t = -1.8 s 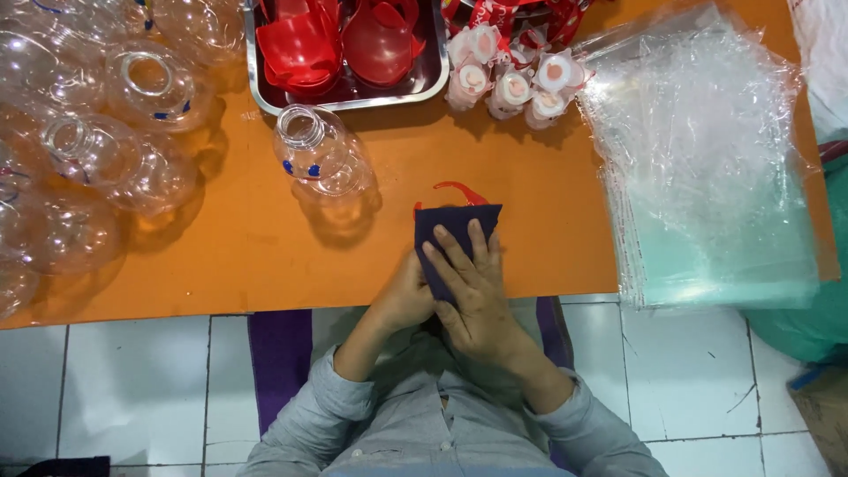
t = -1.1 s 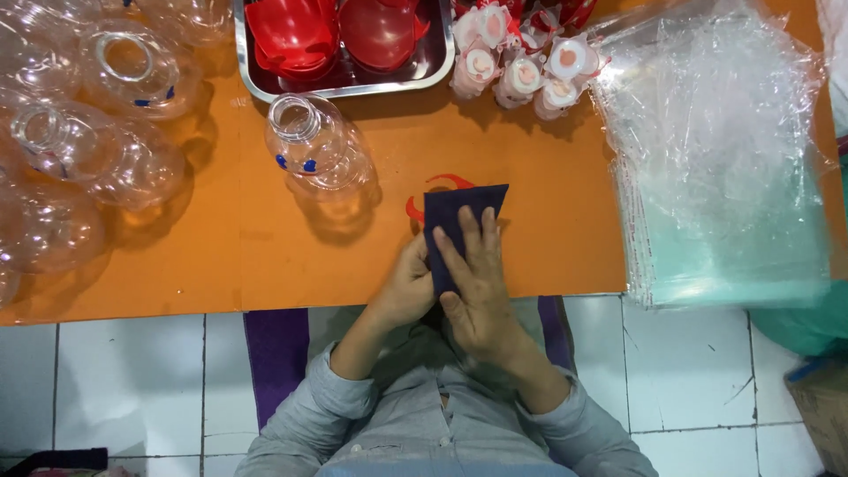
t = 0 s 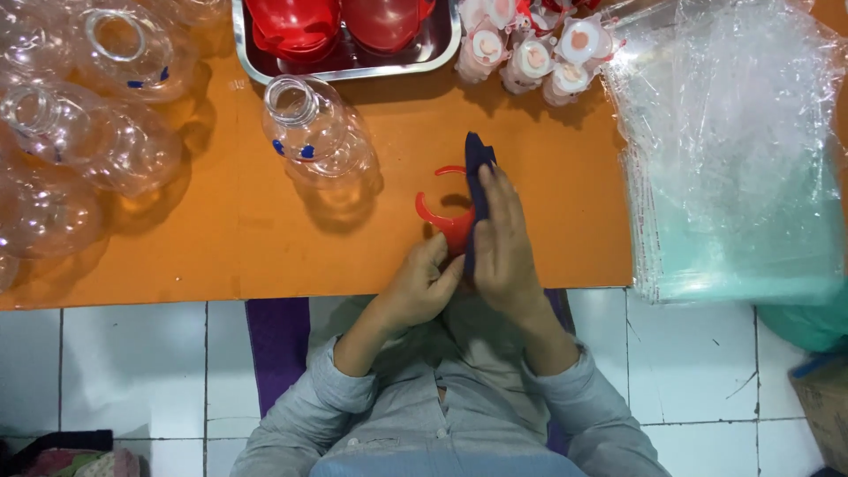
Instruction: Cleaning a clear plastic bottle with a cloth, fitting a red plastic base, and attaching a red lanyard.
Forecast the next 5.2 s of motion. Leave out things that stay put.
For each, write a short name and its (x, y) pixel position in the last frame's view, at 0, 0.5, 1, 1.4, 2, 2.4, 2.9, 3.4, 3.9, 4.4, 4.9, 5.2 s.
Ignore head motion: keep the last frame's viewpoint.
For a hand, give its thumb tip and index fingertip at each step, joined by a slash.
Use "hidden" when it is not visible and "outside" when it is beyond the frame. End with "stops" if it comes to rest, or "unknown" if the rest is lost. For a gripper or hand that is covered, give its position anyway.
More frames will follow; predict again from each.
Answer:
navy blue cloth: (476, 188) (433, 197) (462, 180) (452, 181) (532, 181) (582, 175) (473, 217) (449, 231) (442, 226) (472, 206) (448, 212) (444, 227)
red plastic bottle base: (452, 225) (449, 226) (447, 227) (448, 233) (486, 235) (485, 232) (443, 217) (450, 188) (442, 182) (436, 212) (418, 212) (445, 184)
left hand: (463, 262)/(477, 243) (468, 264)/(466, 271) (457, 260)/(469, 238) (469, 265)/(483, 233) (476, 266)/(497, 247) (475, 261)/(494, 239) (449, 236)/(473, 218) (421, 220)/(445, 209) (406, 218)/(427, 207) (411, 220)/(430, 220) (407, 227)/(445, 218) (390, 223)/(426, 207)
right hand: (484, 226)/(482, 174) (429, 252)/(411, 209) (479, 235)/(489, 182) (472, 228)/(473, 187) (573, 193)/(555, 186) (626, 195)/(622, 178) (475, 249)/(487, 191) (433, 275)/(433, 230) (432, 269)/(422, 226) (475, 234)/(484, 182) (443, 234)/(453, 187) (429, 262)/(413, 225)

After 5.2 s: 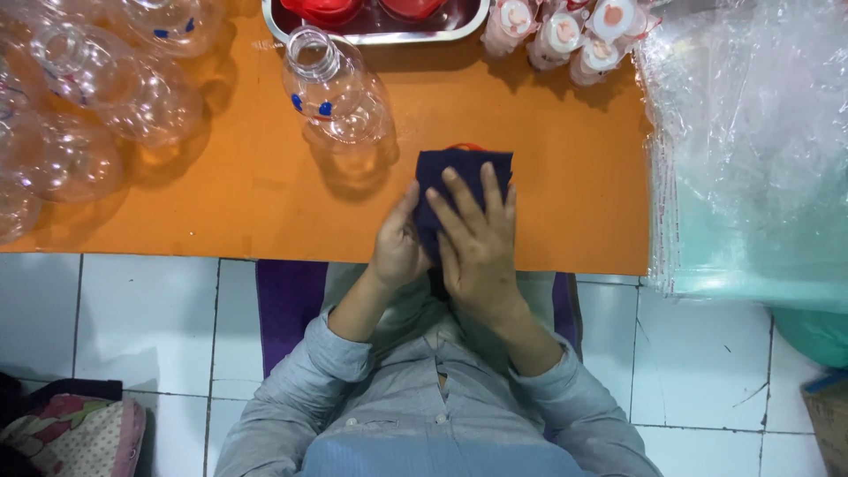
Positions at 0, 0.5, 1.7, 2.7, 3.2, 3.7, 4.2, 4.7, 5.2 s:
navy blue cloth: (460, 192) (465, 177) (470, 235) (402, 247) (403, 247) (409, 247) (412, 247) (451, 228) (406, 230)
red plastic bottle base: (464, 150) (437, 176) (450, 192) (424, 191) (405, 184) (402, 187) (428, 195) (416, 195) (406, 169)
left hand: (404, 187)/(442, 173) (428, 187)/(441, 202) (412, 176)/(429, 144) (376, 186)/(442, 143) (368, 189)/(439, 148) (366, 186)/(441, 147) (376, 189)/(443, 143) (392, 206)/(439, 158) (371, 180)/(437, 145)
right hand: (442, 228)/(428, 188) (466, 201)/(476, 149) (474, 246)/(463, 218) (400, 286)/(385, 220) (402, 300)/(394, 223) (411, 281)/(403, 218) (416, 274)/(389, 218) (419, 284)/(404, 225) (389, 277)/(395, 204)

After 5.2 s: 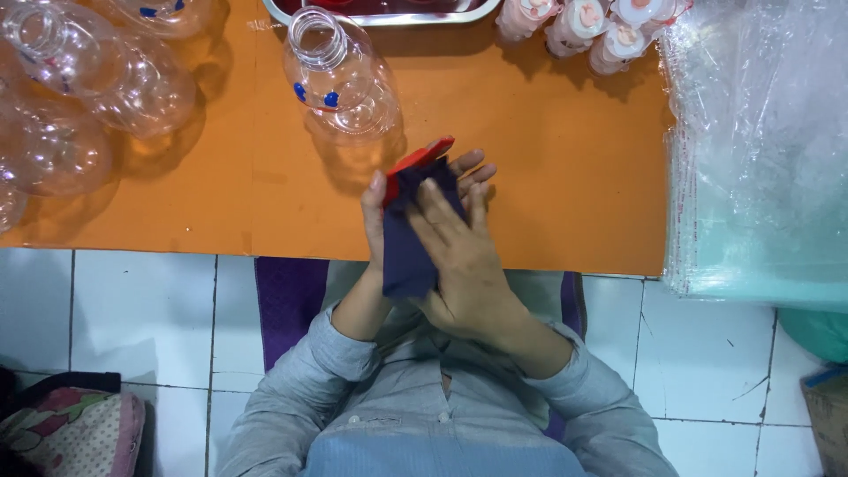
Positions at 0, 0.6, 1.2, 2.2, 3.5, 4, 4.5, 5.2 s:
navy blue cloth: (413, 232) (425, 185) (411, 240) (433, 202) (433, 239) (445, 255) (492, 281) (573, 143)
red plastic bottle base: (413, 166) (407, 152) (432, 172) (413, 170) (438, 161) (446, 182) (449, 193) (496, 189)
left hand: (375, 178)/(446, 140) (378, 163)/(459, 131) (368, 174)/(444, 139) (392, 179)/(455, 139) (399, 175)/(458, 144) (396, 174)/(465, 146) (426, 182)/(458, 149) (455, 173)/(466, 176)
right hand: (396, 282)/(401, 203) (380, 258)/(421, 142) (393, 295)/(391, 217) (390, 279)/(432, 182) (407, 278)/(413, 206) (408, 295)/(408, 218) (434, 263)/(450, 241) (550, 149)/(592, 125)

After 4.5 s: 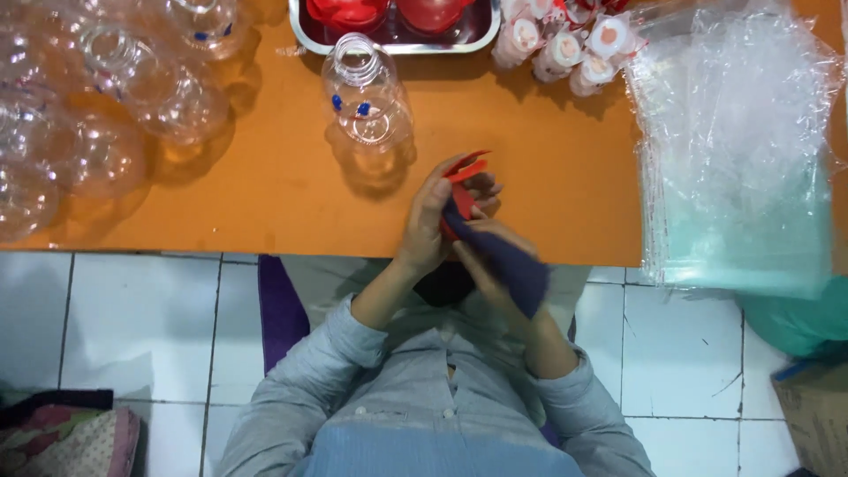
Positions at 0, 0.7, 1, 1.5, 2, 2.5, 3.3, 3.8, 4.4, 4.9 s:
navy blue cloth: (501, 262) (565, 142) (578, 129) stops
red plastic bottle base: (461, 189) (501, 186) (490, 162) (490, 188) (510, 167) (506, 171) (469, 196) (467, 203) (462, 202) (461, 200)
clear plastic bottle with blue eyes: (367, 95) (367, 95) (367, 95) (367, 95) (367, 95) (412, 134) (421, 165) (427, 174) (419, 170) (422, 179)
left hand: (442, 180)/(468, 154) (466, 173)/(474, 177) (462, 161)/(471, 165) (495, 195)/(493, 191) (430, 106)/(302, 67) (441, 164)/(402, 96) (457, 183)/(433, 118) (452, 199)/(444, 126) (445, 196)/(435, 124) (442, 204)/(444, 135)
right hand: (450, 250)/(463, 231) (546, 151)/(578, 133) (550, 209)/(583, 172) (466, 227)/(497, 134) (478, 216)/(524, 123) (482, 209)/(521, 116) (442, 226)/(475, 145) (443, 235)/(468, 148) (451, 221)/(471, 153) (450, 221)/(450, 147)

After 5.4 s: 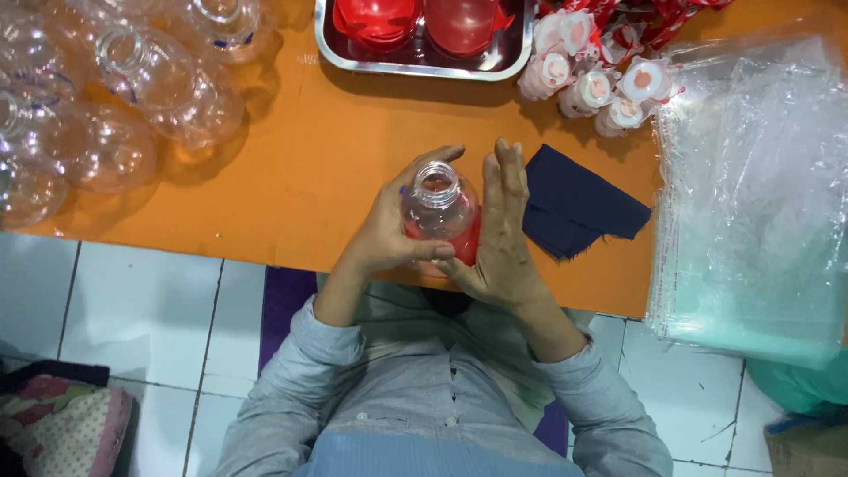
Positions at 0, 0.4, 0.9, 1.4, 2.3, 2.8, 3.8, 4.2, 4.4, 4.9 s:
red plastic bottle base: (454, 236) (472, 196) (439, 153) (438, 142) (431, 138) (433, 134) (445, 127) stops
clear plastic bottle with blue eyes: (440, 216) (447, 201) (438, 163) (438, 152) (432, 147) (432, 145) (443, 134) stops
left hand: (457, 264)/(456, 152) (463, 251)/(431, 137) (444, 222)/(419, 115) (449, 214)/(411, 117) (452, 208)/(405, 109) (454, 212)/(406, 104) (453, 199)/(389, 89) (451, 195)/(390, 93) (453, 199)/(407, 99) (435, 202)/(392, 98)
right hand: (429, 259)/(490, 156) (433, 248)/(501, 157) (441, 225)/(452, 126) (443, 210)/(449, 112) (443, 202)/(454, 112) (444, 197)/(461, 107) (448, 187)/(481, 88) (446, 185)/(478, 90) (448, 189)/(477, 95) (511, 143)/(498, 97)

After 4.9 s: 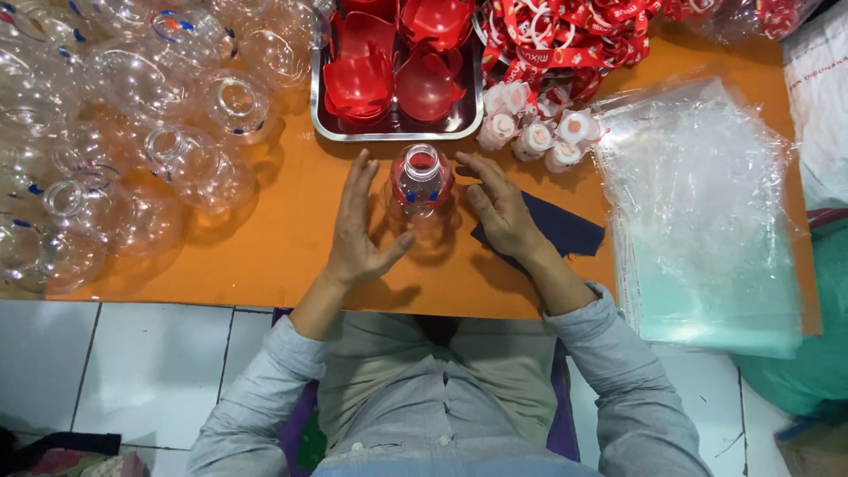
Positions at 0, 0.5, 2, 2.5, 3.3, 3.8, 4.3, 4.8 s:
red printed lanyard: hidden hidden hidden hidden (639, 165) (577, 207) (577, 217) (563, 215)
left hand: (418, 237)/(376, 161) (461, 90)/(454, 64) unknown
right hand: (472, 185)/(459, 152) (529, 67)/(537, 51) unknown

